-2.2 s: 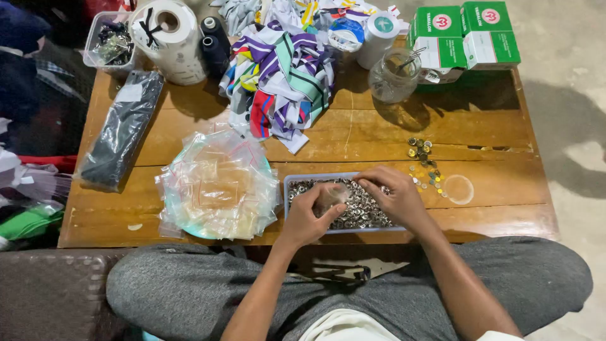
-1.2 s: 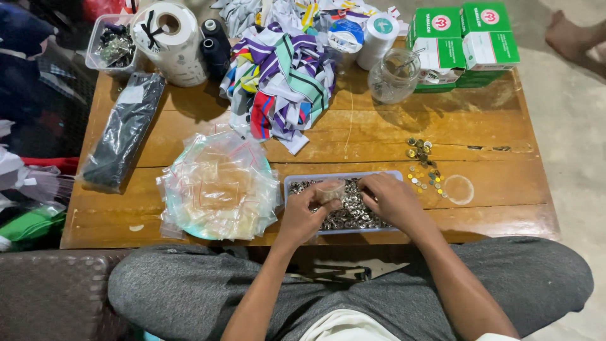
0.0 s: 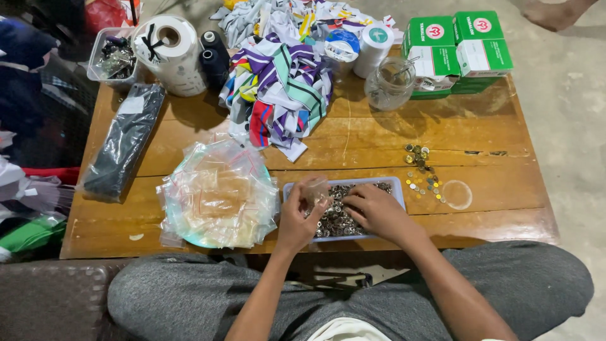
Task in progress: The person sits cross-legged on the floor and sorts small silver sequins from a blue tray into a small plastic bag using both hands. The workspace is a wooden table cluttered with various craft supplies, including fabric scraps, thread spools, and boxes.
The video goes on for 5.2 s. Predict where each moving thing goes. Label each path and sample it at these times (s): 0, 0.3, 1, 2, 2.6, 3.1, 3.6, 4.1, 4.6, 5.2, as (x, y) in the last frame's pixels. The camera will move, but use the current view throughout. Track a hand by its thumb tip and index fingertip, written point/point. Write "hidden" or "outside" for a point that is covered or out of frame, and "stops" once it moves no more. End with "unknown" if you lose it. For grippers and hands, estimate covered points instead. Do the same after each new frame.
small clear plastic zip bag: (315, 191) (320, 192) (321, 198) (336, 212) (324, 195) (323, 195) (323, 198) (318, 193) (318, 196) (315, 198)
left hand: (331, 199)/(320, 180) (331, 203)/(320, 191) (334, 203)/(328, 187) (343, 219)/(345, 204) (338, 209)/(325, 191) (336, 209)/(326, 189) (338, 209)/(327, 191) (334, 204)/(324, 178) (333, 205)/(321, 184) (330, 204)/(321, 187)
right hand: (347, 211)/(345, 202) (354, 212)/(349, 206) (348, 217)/(347, 207) (351, 210)/(343, 205) (353, 214)/(348, 207) (363, 214)/(356, 207) (359, 215)/(352, 205) (359, 212)/(357, 205) (362, 207)/(355, 200) (362, 197)/(361, 186)

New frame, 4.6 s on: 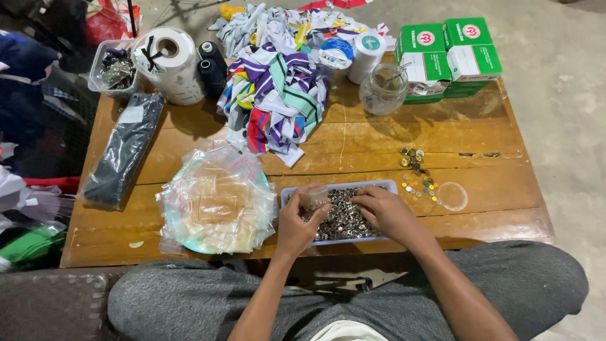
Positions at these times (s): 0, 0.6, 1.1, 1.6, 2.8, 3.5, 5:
small clear plastic zip bag: (314, 199) (312, 201) (310, 202) (311, 202) (316, 205) (316, 204) (326, 207)
left hand: (329, 208)/(317, 187) (326, 207)/(317, 190) (325, 203)/(320, 192) (324, 205)/(319, 192) (329, 207)/(325, 194) (329, 209)/(326, 196) (337, 216)/(333, 199)
right hand: (359, 209)/(352, 203) (358, 200)/(357, 189) (362, 208)/(360, 203) (352, 215)/(351, 208) (351, 212)/(348, 207) (359, 211)/(354, 204) (347, 206)/(346, 200)

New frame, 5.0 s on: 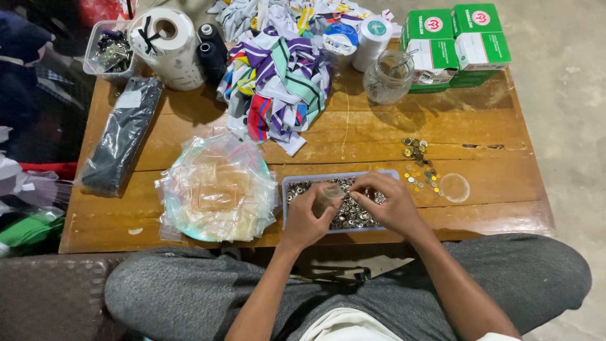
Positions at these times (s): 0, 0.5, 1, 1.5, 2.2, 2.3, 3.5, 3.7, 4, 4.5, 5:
left hand: (339, 206)/(337, 189) (339, 207)/(336, 190) (333, 198)/(331, 190) (344, 211)/(342, 193) (339, 199)/(324, 176) (334, 196)/(326, 177) (343, 207)/(345, 185) (340, 208)/(338, 189) (336, 199)/(328, 188) (338, 201)/(328, 187) (343, 200)/(328, 197)
right hand: (351, 197)/(349, 190) (355, 194)/(346, 190) (351, 197)/(348, 188) (352, 196)/(342, 189) (349, 199)/(345, 192) (350, 192)/(346, 186) (357, 188)/(352, 180) (363, 184)/(358, 169) (364, 201)/(358, 194) (360, 203)/(358, 193) (359, 201)/(351, 191)

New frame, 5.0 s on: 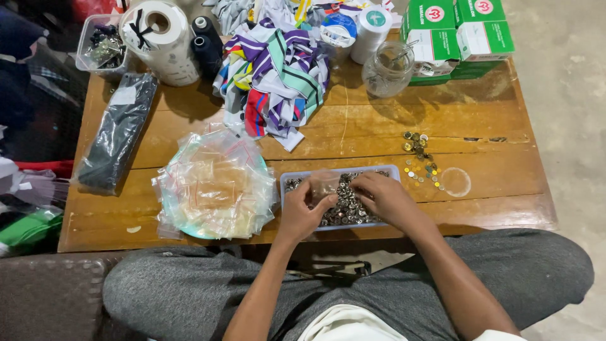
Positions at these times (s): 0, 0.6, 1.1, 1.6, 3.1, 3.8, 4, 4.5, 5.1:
small clear plastic zip bag: (324, 187) (323, 193) (327, 202) (327, 204) (324, 186) (319, 185) (321, 186) (324, 188) (330, 201)
left hand: (341, 197)/(326, 194) (345, 204)/(331, 182) (340, 203)/(342, 189) (337, 199)/(337, 194) (335, 196)/(325, 181) (335, 191)/(326, 187) (338, 193)/(327, 181) (336, 196)/(330, 183) (346, 204)/(341, 188)
right hand: (359, 197)/(350, 187) (352, 199)/(344, 191) (343, 201)/(345, 195) (339, 196)/(341, 192) (342, 206)/(336, 194) (353, 200)/(345, 190) (357, 196)/(346, 187) (353, 196)/(347, 185) (346, 201)/(346, 190)

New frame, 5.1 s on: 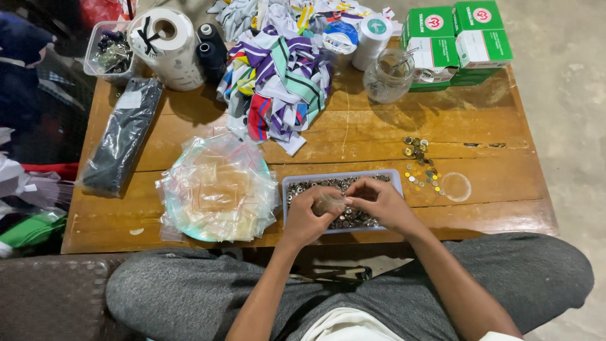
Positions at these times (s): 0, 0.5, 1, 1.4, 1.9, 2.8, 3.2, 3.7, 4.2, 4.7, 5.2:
small clear plastic zip bag: (330, 204) (331, 207) (330, 205) (329, 204) (328, 201) (304, 179) (306, 181) (328, 198) (320, 193) (298, 178) (316, 187)
left hand: (346, 207)/(342, 191) (342, 204)/(344, 196) (341, 201)/(341, 194) (341, 202)/(341, 195) (346, 209)/(338, 188) (325, 190)/(306, 165) (325, 192)/(310, 172) (340, 207)/(332, 192) (334, 203)/(326, 185) (309, 188)/(299, 173) (328, 201)/(318, 184)
right hand: (347, 204)/(347, 193) (342, 202)/(344, 195) (350, 197)/(342, 192) (349, 198)/(342, 192) (349, 192)/(348, 188) (339, 203)/(328, 191) (344, 205)/(344, 195) (347, 196)/(340, 190) (351, 183)/(342, 176) (333, 205)/(322, 200) (347, 203)/(342, 194)

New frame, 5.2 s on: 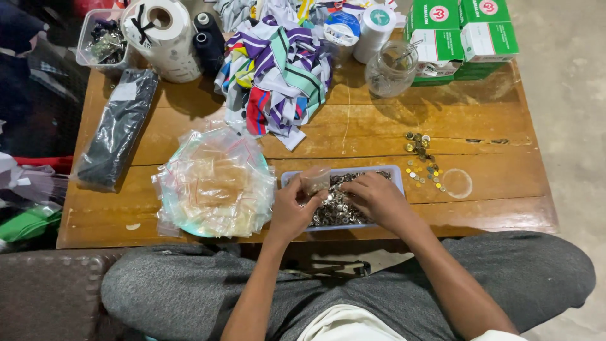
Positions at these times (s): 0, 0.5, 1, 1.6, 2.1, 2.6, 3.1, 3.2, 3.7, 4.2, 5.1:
small clear plastic zip bag: (315, 183) (325, 189) (336, 199) (323, 189) (330, 189) (334, 196) (328, 190) (326, 185) (325, 183) (320, 187) (321, 188)
left hand: (328, 197)/(317, 180) (342, 199)/(332, 181) (347, 210)/(339, 191) (342, 195)/(329, 193) (344, 202)/(331, 189) (345, 208)/(340, 187) (342, 202)/(331, 192) (339, 199)/(333, 176) (344, 199)/(328, 173) (333, 192)/(327, 174) (332, 191)/(328, 178)
right hand: (347, 199)/(342, 190) (351, 195)/(344, 188) (351, 195)/(344, 186) (357, 190)/(350, 181) (353, 195)/(353, 193) (359, 181)/(361, 174) (359, 188)/(357, 178) (359, 196)/(357, 180) (351, 204)/(341, 194) (349, 196)/(344, 188) (358, 191)/(352, 180)

